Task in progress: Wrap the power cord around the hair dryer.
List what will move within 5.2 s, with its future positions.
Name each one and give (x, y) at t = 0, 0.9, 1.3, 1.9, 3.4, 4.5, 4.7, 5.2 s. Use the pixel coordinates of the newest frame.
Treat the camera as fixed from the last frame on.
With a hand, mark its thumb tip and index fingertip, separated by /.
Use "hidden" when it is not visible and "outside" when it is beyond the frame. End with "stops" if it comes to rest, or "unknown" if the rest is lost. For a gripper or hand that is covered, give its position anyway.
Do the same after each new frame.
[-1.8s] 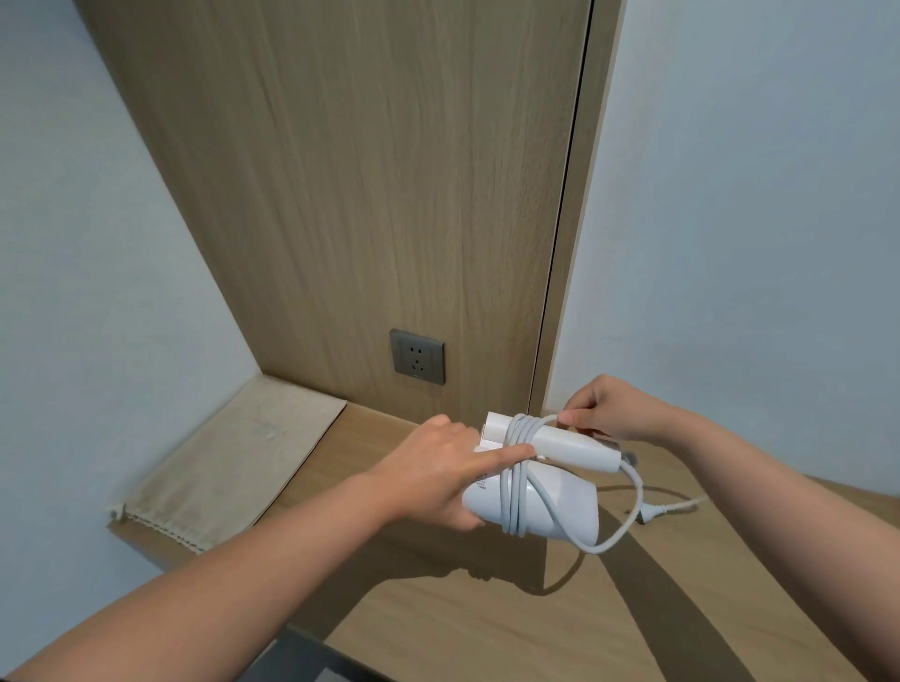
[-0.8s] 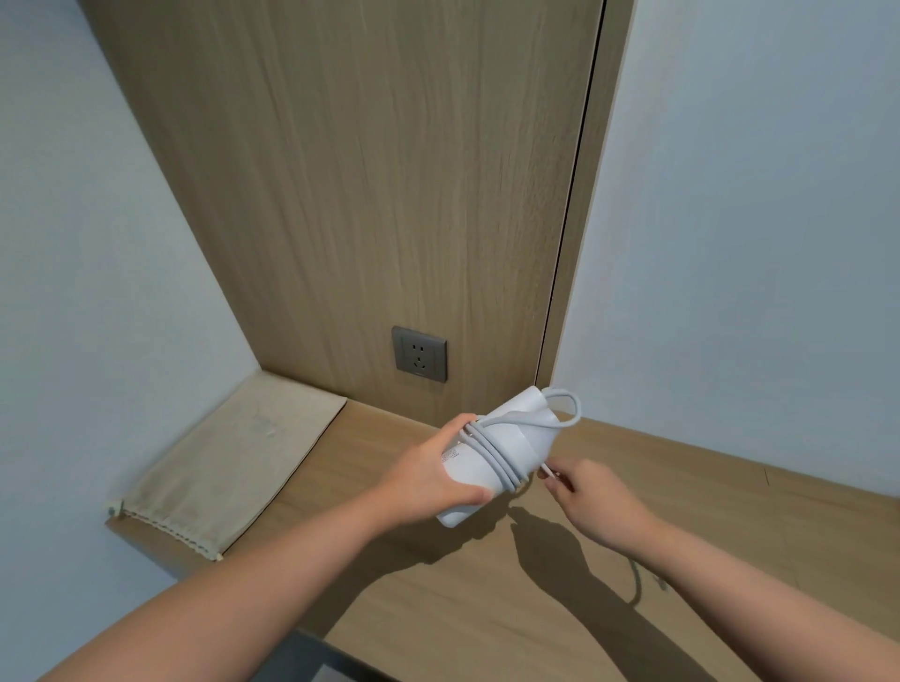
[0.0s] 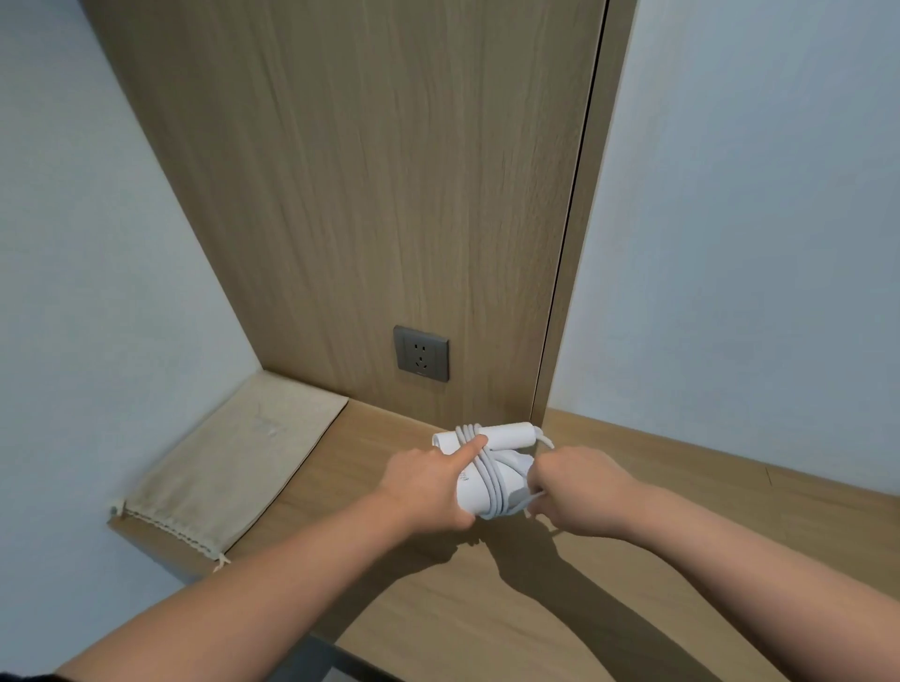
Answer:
white hair dryer with cord: (489, 471) (488, 451) (500, 447) (512, 437) (501, 448) (488, 453) (477, 438) (481, 433)
left hand: (474, 498)/(487, 420) (467, 479)/(478, 399) (482, 477)/(485, 393) (497, 472)/(500, 382) (501, 489)/(491, 398) (484, 482)/(467, 419) (463, 459)/(466, 427) (466, 447)/(468, 434)
right hand: (536, 494)/(552, 498) (578, 413)/(591, 418) (588, 399)/(593, 401) (552, 396)/(543, 394) (517, 431)/(498, 414) (532, 389)/(519, 368) (586, 370)/(570, 396) (541, 427)/(531, 437)

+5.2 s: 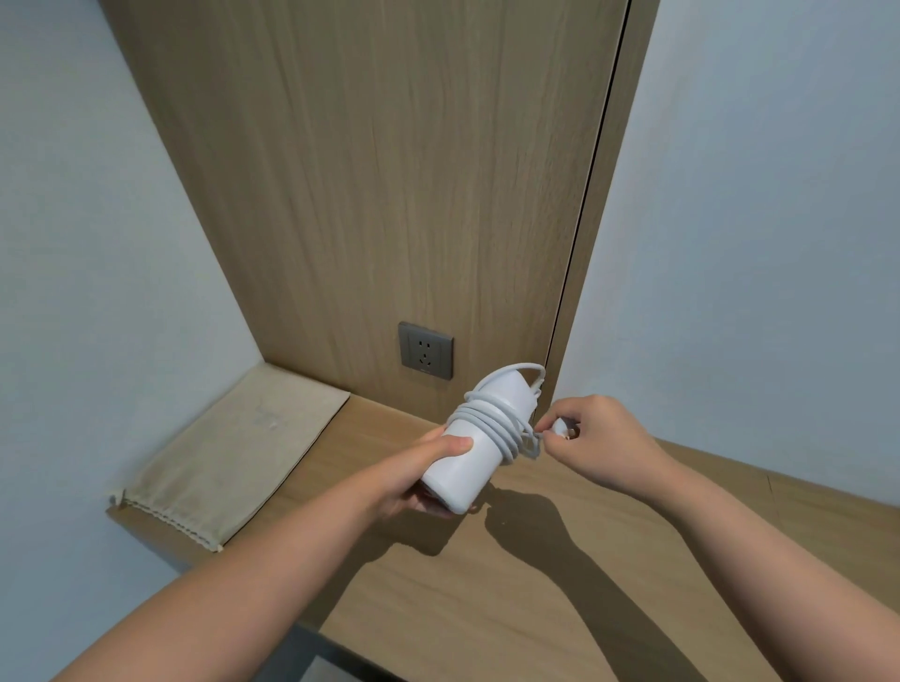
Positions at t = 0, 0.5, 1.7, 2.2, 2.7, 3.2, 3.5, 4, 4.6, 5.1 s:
white hair dryer with cord: (485, 433) (492, 439) (517, 446) (517, 447) (507, 474) (511, 463) (516, 450) (514, 433) (507, 434) (501, 448)
left hand: (470, 446)/(471, 433) (491, 463)/(465, 390) (507, 497)/(504, 406) (510, 488)/(477, 397) (504, 423)/(494, 444) (500, 427)/(485, 422) (517, 444)/(495, 377) (505, 501)/(514, 408) (479, 480)/(497, 397) (483, 496)/(484, 399)
right hand: (547, 429)/(537, 438) (562, 439)/(547, 422) (521, 439)/(521, 453) (528, 434)/(534, 444) (507, 463)/(521, 444) (516, 436)/(524, 433) (524, 424)/(533, 436) (513, 418)/(527, 433) (513, 431)/(516, 446) (539, 466)/(535, 472)

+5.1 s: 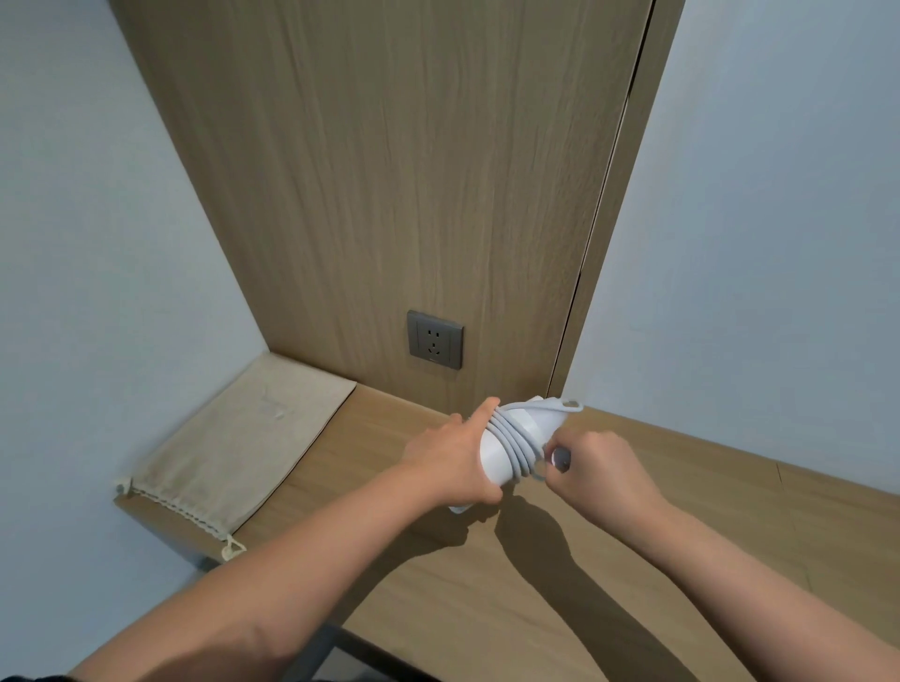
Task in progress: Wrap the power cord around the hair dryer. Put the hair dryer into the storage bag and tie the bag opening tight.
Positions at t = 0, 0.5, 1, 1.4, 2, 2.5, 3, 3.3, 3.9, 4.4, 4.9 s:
white hair dryer with cord: (515, 439) (517, 434) (525, 430) (522, 432) (494, 453) (433, 442) (421, 445) (482, 463) (512, 487) (490, 498) (491, 494)
beige drawstring storage bag: (243, 442) (243, 442) (243, 442) (243, 442) (243, 442) (243, 442) (287, 446) (296, 459) (321, 480) (336, 480) (347, 478)
left hand: (496, 487)/(496, 389) (503, 480)/(504, 383) (487, 459)/(519, 385) (475, 477)/(529, 416) (458, 438)/(438, 421) (317, 451)/(329, 439) (314, 526)/(338, 486) (373, 520)/(361, 504) (407, 528)/(400, 529) (427, 471)/(419, 489) (438, 455)/(419, 472)
right hand: (554, 457)/(550, 463) (589, 417)/(580, 431) (567, 432)/(551, 446) (546, 419)/(538, 455) (528, 449)/(529, 463) (464, 428)/(467, 446) (454, 436)/(458, 450) (512, 459)/(513, 473) (549, 486)/(545, 504) (528, 497)/(525, 516) (524, 503)/(519, 518)

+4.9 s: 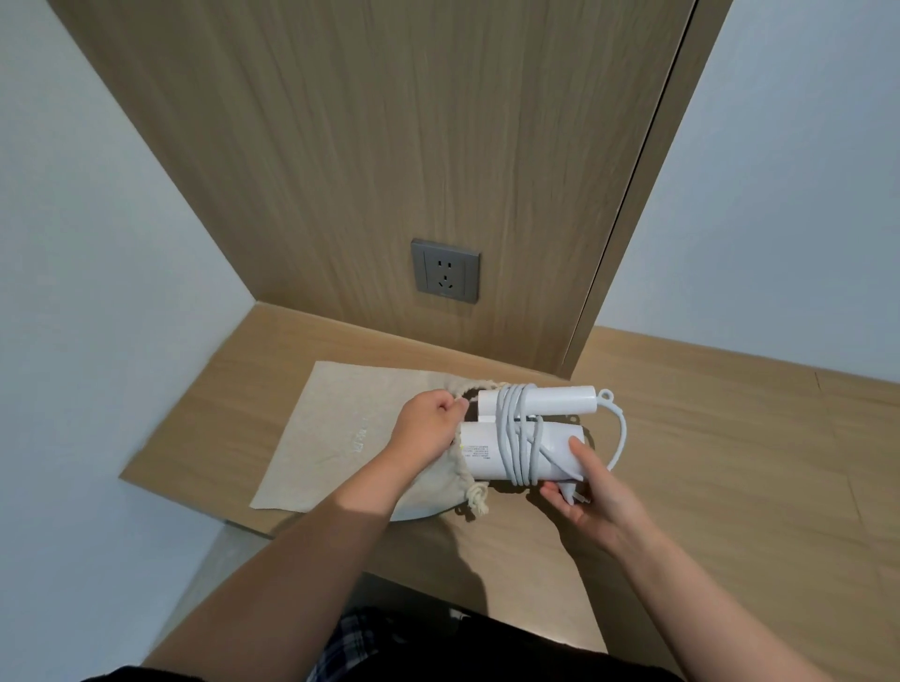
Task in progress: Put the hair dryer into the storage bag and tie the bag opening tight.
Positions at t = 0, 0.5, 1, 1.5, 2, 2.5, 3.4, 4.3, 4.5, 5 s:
white hair dryer with cord: (525, 436) (530, 428) (523, 423) (513, 424) (508, 429) (514, 431) (550, 429) (516, 423) (515, 422) (509, 425)
beige drawstring storage bag: (368, 439) (393, 433) (393, 431) (381, 446) (407, 456) (391, 428) (429, 395) (401, 410) stops
left hand: (462, 400)/(445, 421) (490, 421)/(473, 429) (485, 446)/(468, 462) (481, 453)/(465, 466) (476, 375)/(460, 388) (510, 336)/(524, 351) (536, 410)/(532, 417) (470, 482)/(459, 490) (466, 479)/(454, 488) (460, 484)/(445, 494)
right hand: (562, 442)/(556, 457) (549, 428)/(546, 445) (536, 430)/(531, 446) (522, 433)/(522, 445) (522, 441)/(522, 450) (516, 441)/(517, 450) (538, 447)/(536, 449) (498, 457)/(482, 446) (499, 477)/(489, 460) (546, 469)/(534, 461)

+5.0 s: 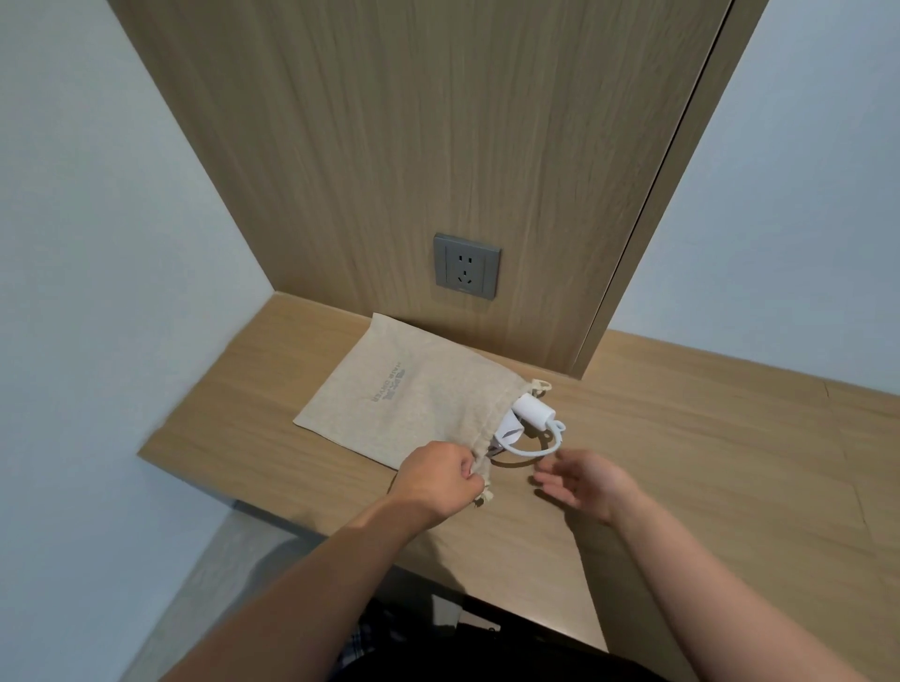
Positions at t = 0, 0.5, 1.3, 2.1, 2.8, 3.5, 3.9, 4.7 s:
white hair dryer with cord: (520, 420) (527, 416) (513, 460) hidden hidden (475, 395) hidden hidden
beige drawstring storage bag: (415, 395) (409, 397) (443, 384) (448, 382) (438, 384) (447, 371) (469, 323) (490, 319)
left hand: (472, 473)/(458, 481) (542, 451)/(508, 381) (509, 485)/(500, 402) (496, 451)/(492, 382) (430, 471)/(415, 477) (431, 392)/(426, 419) (391, 261)/(409, 280) (352, 212)/(370, 234)
right hand: (555, 465)/(544, 457) (534, 387)/(517, 382) (561, 455)/(559, 462) (561, 450)/(566, 458) (463, 470)/(484, 400) (528, 386)/(541, 407) (570, 221)/(571, 261) (706, 182)/(690, 192)

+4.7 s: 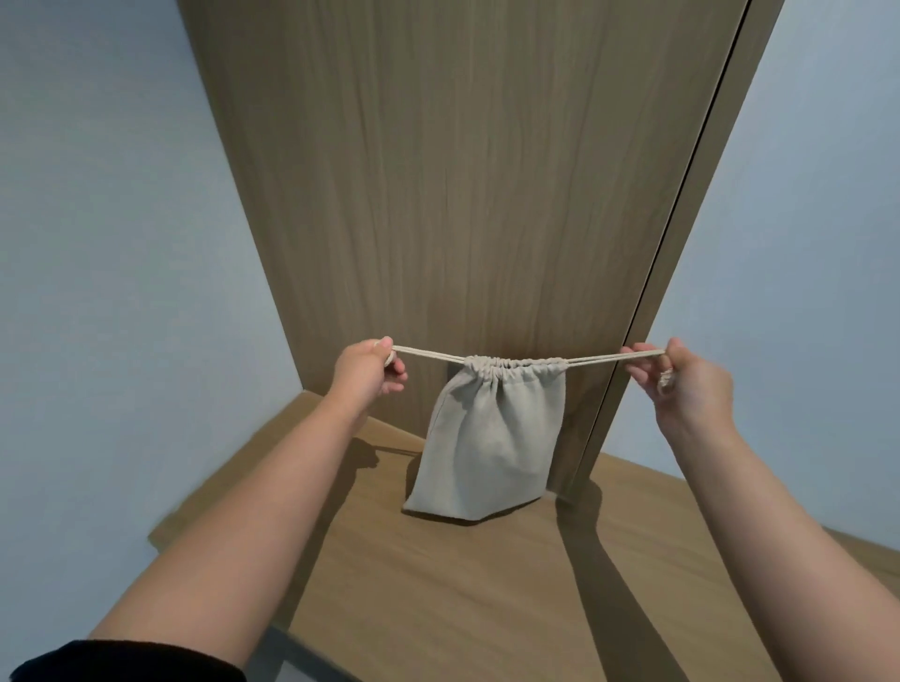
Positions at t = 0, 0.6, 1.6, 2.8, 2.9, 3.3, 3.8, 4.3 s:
beige drawstring storage bag: (489, 440) (488, 459) (491, 495) (503, 485) (502, 486) (506, 488) (415, 480) (299, 445)
left hand: (384, 341)/(397, 360) (506, 416)/(494, 409) (476, 398)/(466, 399) (439, 391)/(454, 400) (440, 389)/(452, 399) (467, 412)/(456, 387) (415, 475)/(411, 439) (328, 451)/(336, 437)
right hand: (667, 344)/(653, 353) (602, 313)/(586, 347) (547, 396)/(542, 419) (597, 400)/(579, 415) (586, 399)/(588, 434) (523, 441)/(527, 433) (412, 413)/(408, 404) (385, 417)/(375, 406)

